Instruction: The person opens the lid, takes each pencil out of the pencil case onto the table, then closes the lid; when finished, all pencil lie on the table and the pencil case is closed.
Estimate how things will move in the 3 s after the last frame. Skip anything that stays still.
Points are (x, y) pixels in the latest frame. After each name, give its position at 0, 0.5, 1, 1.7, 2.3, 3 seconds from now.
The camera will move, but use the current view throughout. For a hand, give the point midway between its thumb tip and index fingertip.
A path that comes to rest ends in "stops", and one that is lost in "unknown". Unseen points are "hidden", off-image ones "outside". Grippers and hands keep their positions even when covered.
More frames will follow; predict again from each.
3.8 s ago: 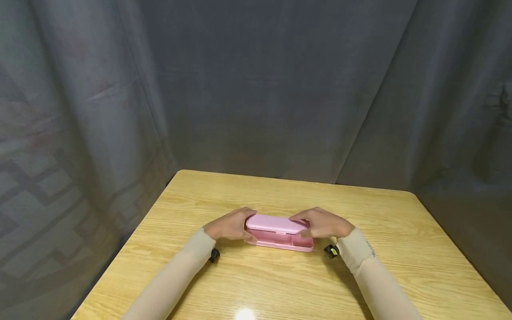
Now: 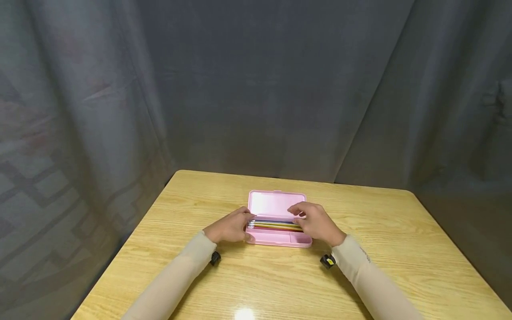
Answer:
yellow pencil: (277, 227) (277, 227) (276, 226) (276, 228) (279, 220) (324, 203)
right hand: (295, 217) (292, 231) (293, 231) (292, 232) (296, 226) (329, 203)

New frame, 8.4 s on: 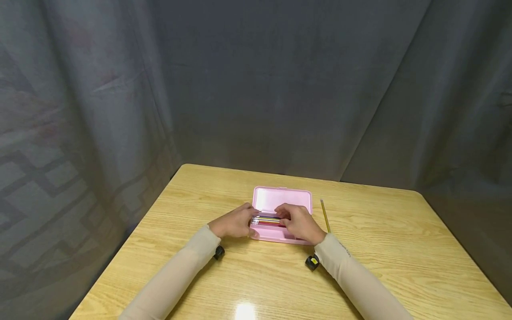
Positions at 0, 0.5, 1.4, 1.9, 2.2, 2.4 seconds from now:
yellow pencil: (277, 220) (278, 221) (280, 222) (289, 215) (304, 202) (318, 198)
right hand: (280, 218) (281, 221) (281, 222) (290, 213) (307, 202) (321, 197)

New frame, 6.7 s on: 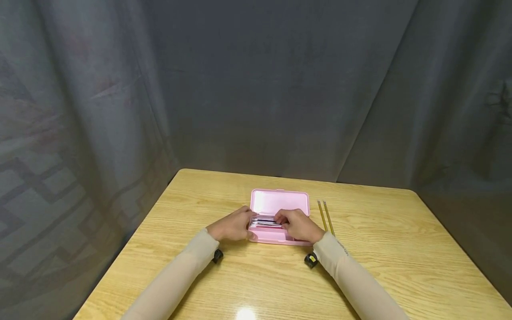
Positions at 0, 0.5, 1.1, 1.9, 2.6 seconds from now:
dark blue pencil: (278, 222) (278, 223) (278, 224) (287, 213) (326, 206)
right hand: (282, 226) (281, 226) (280, 226) (287, 212) (326, 193)

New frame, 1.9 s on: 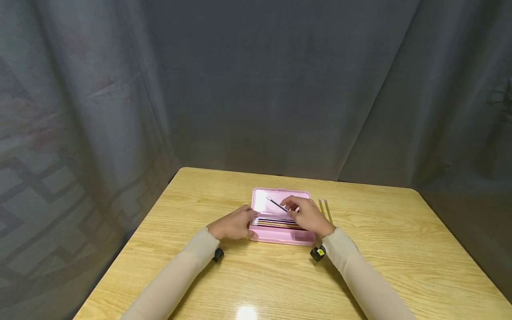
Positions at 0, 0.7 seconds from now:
dark blue pencil: (288, 212) (327, 205)
right hand: (288, 211) (327, 192)

